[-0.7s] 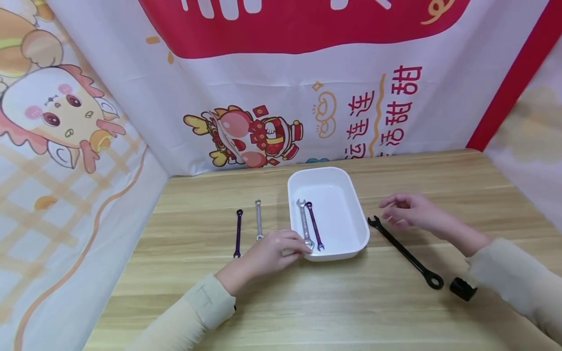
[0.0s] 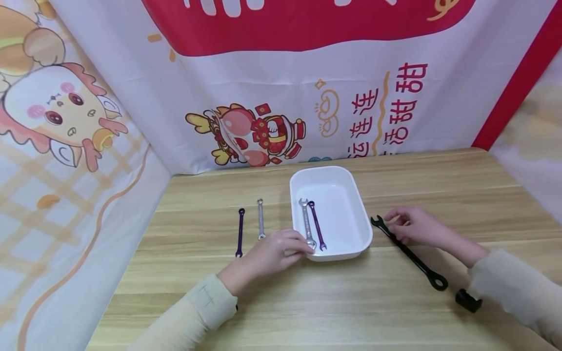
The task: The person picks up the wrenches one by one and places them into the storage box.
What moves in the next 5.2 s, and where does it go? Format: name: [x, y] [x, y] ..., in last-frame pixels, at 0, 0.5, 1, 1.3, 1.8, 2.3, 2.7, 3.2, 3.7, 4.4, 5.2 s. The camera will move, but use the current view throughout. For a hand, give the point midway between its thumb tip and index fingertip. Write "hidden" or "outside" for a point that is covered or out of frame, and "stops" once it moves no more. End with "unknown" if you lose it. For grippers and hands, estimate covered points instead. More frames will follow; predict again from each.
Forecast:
right hand: [382, 226] [383, 235] [387, 237] [389, 238] [391, 240] [391, 239] [391, 239] [393, 237] [390, 237] [394, 234] [392, 226]

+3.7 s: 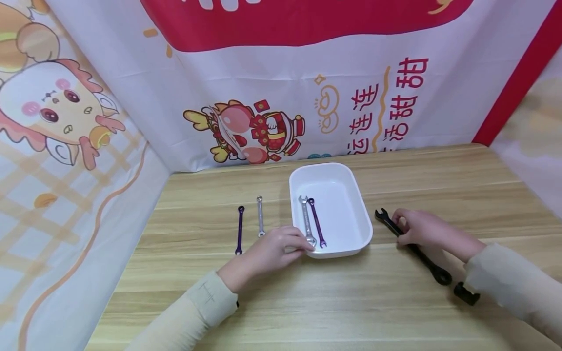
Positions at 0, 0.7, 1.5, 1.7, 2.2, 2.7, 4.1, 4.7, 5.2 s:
large black wrench: [413, 246] [413, 242] [410, 238] [409, 231] [407, 223] [403, 214] [366, 200] [350, 202] [338, 202]
right hand: [390, 234] [394, 231] [392, 223] [392, 220] [391, 213] [387, 201] [354, 188] [338, 190] [328, 190]

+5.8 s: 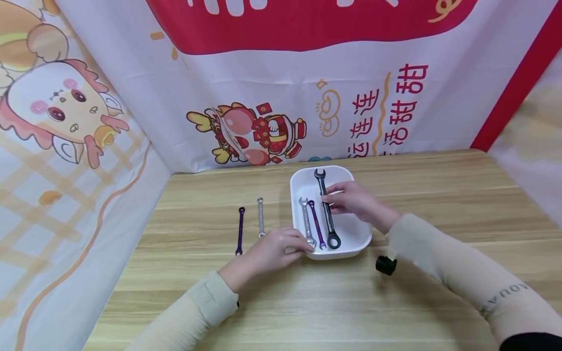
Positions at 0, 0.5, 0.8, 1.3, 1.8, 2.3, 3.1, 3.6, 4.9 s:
large black wrench: [327, 208] [324, 213] [325, 214] [325, 215] [326, 217] [325, 220] stops
right hand: [318, 197] [316, 203] [316, 203] [317, 203] [321, 202] [320, 204] [319, 208] [321, 210] [321, 214]

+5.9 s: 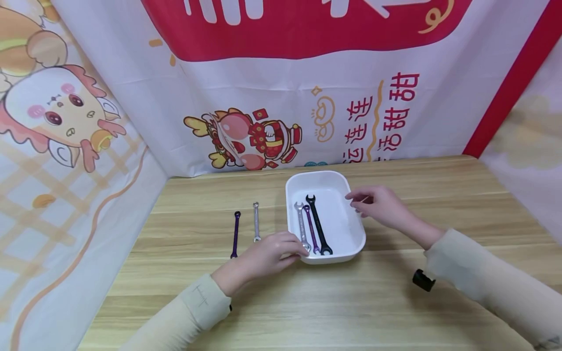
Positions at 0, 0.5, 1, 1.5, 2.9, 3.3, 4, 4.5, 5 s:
left hand: [300, 257] [299, 256] [295, 251] [283, 247] [240, 227] [238, 221] [232, 220] [232, 225] [232, 224]
right hand: [344, 202] [354, 221] [355, 248] [356, 249] [353, 249] stops

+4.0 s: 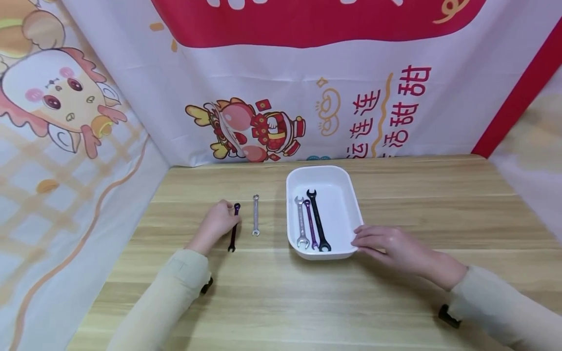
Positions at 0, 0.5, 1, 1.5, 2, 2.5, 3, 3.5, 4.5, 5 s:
small purple wrench: [234, 228] [234, 227] [234, 227] [232, 224] [231, 224] [231, 224] [229, 223] [227, 223] [237, 214] [245, 213]
left hand: [232, 212] [232, 217] [232, 217] [230, 217] [231, 216] [231, 217] [229, 217] [228, 215] [236, 203] [242, 201]

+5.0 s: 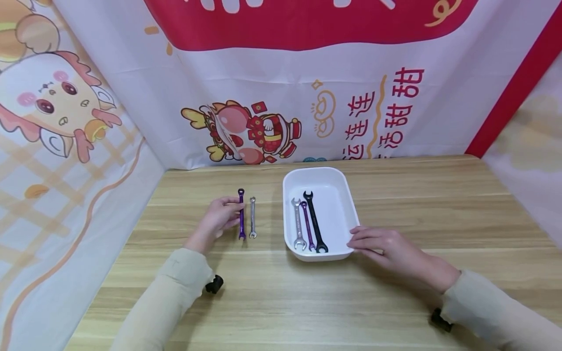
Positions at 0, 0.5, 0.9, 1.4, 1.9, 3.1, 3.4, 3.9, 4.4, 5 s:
small purple wrench: [241, 214] [256, 211] [265, 208] [276, 204] [293, 198] [322, 203] [323, 207] [322, 214] [324, 215] [326, 219]
left hand: [239, 203] [252, 200] [261, 197] [272, 194] [287, 188] [316, 195] [318, 199] [317, 206] [317, 207] [319, 210]

